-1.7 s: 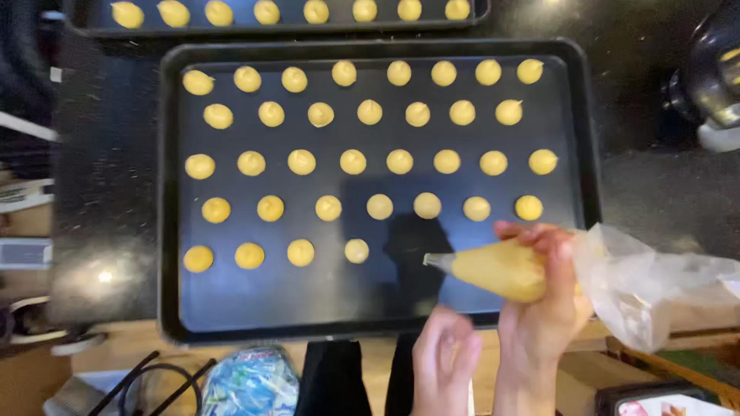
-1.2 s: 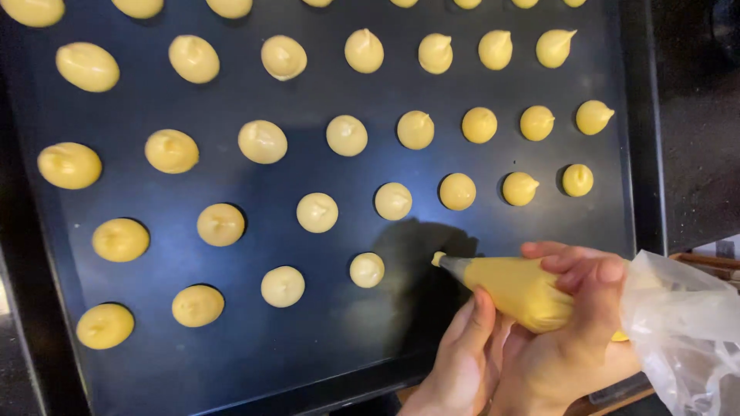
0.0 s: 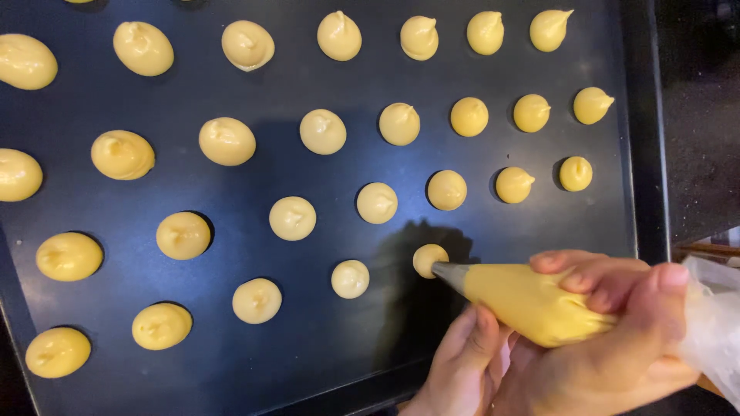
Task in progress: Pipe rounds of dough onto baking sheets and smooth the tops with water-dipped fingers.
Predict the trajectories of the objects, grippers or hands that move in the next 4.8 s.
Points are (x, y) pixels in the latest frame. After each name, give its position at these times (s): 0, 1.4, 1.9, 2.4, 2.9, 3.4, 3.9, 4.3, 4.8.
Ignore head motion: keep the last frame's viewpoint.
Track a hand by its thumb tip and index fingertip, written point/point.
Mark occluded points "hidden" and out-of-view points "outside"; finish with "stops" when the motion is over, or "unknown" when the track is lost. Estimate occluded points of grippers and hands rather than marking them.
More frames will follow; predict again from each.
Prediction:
clear piping bag of yellow dough with metal tip: (578, 307) (645, 290) (659, 292) (664, 281) (677, 273) (703, 269) (713, 272) (705, 275) (717, 269)
left hand: (477, 311)/(533, 279) (564, 292)/(598, 267) (573, 300)/(611, 277) (574, 296)/(601, 260) (652, 337)/(618, 246) (618, 273)/(656, 255) (618, 274)/(650, 263) (615, 277)/(635, 270) (699, 296)/(680, 250)
right hand: (668, 282)/(598, 315) outside/(684, 290) outside/(697, 306) outside/(696, 287) outside/(710, 268) outside outside outside outside

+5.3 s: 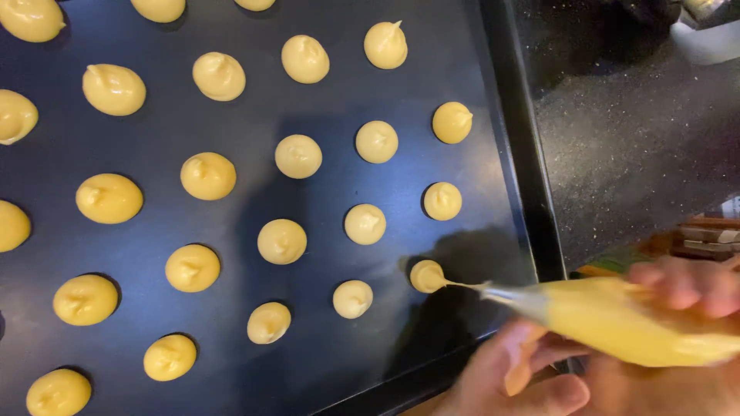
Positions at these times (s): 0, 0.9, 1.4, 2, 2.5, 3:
clear piping bag of yellow dough with metal tip: (630, 324) (630, 285) (627, 280) (656, 274) hidden hidden
left hand: (583, 393)/(579, 288) (554, 295)/(590, 279) (546, 294)/(586, 282) (636, 352)/(609, 260) unknown
right hand: (736, 307)/(692, 344) outside/(678, 298) outside/(669, 280) outside/(703, 273) outside unknown

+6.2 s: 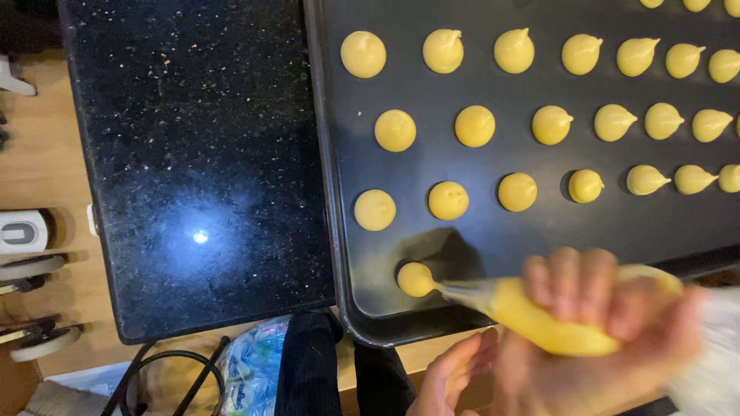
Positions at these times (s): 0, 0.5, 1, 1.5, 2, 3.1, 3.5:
clear piping bag of yellow dough with metal tip: (584, 324) (610, 303) (623, 306) (618, 299) (628, 276) (678, 294) (684, 289)
right hand: (722, 310)/(618, 346) (726, 303)/(614, 320) outside/(636, 329) outside/(637, 315) outside/(648, 296) outside/(718, 308) outside/(718, 302)

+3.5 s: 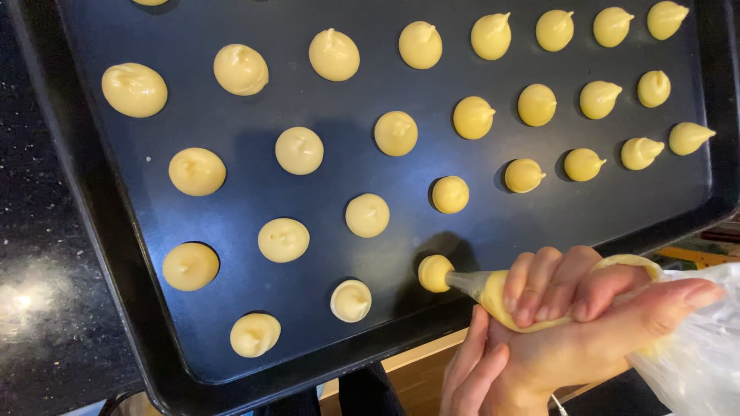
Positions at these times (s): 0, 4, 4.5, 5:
clear piping bag of yellow dough with metal tip: (567, 300) (718, 245) (719, 237) (714, 276)
right hand: (739, 299)/(584, 324) outside/(689, 256) outside/(712, 247) outside/(716, 284)

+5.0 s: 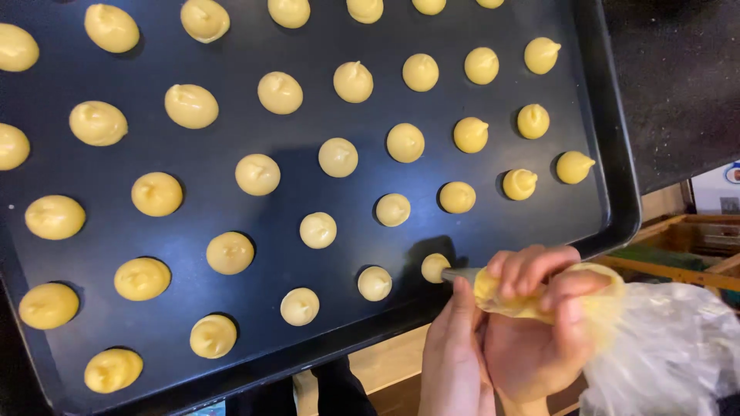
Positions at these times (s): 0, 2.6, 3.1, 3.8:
clear piping bag of yellow dough with metal tip: (567, 300) (557, 271) outside hidden
right hand: (584, 311)/(555, 309) (485, 266)/(511, 266) outside outside

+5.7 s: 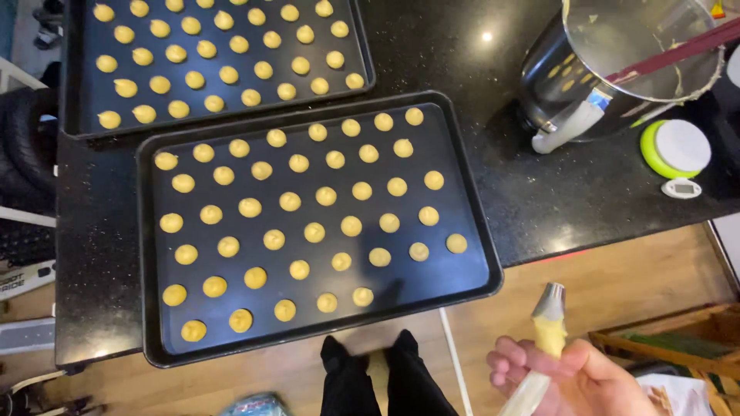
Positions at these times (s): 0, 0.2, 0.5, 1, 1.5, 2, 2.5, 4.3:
clear piping bag of yellow dough with metal tip: (541, 364) (519, 361) (439, 324) (479, 315) (474, 307) (487, 310) (483, 303) (482, 269)
right hand: (561, 359)/(557, 369) (521, 330)/(522, 351) (435, 336)/(444, 319) (484, 329)/(493, 317) (470, 308)/(472, 295) (472, 307)/(489, 295) (464, 296)/(479, 278) (466, 268)/(464, 256)

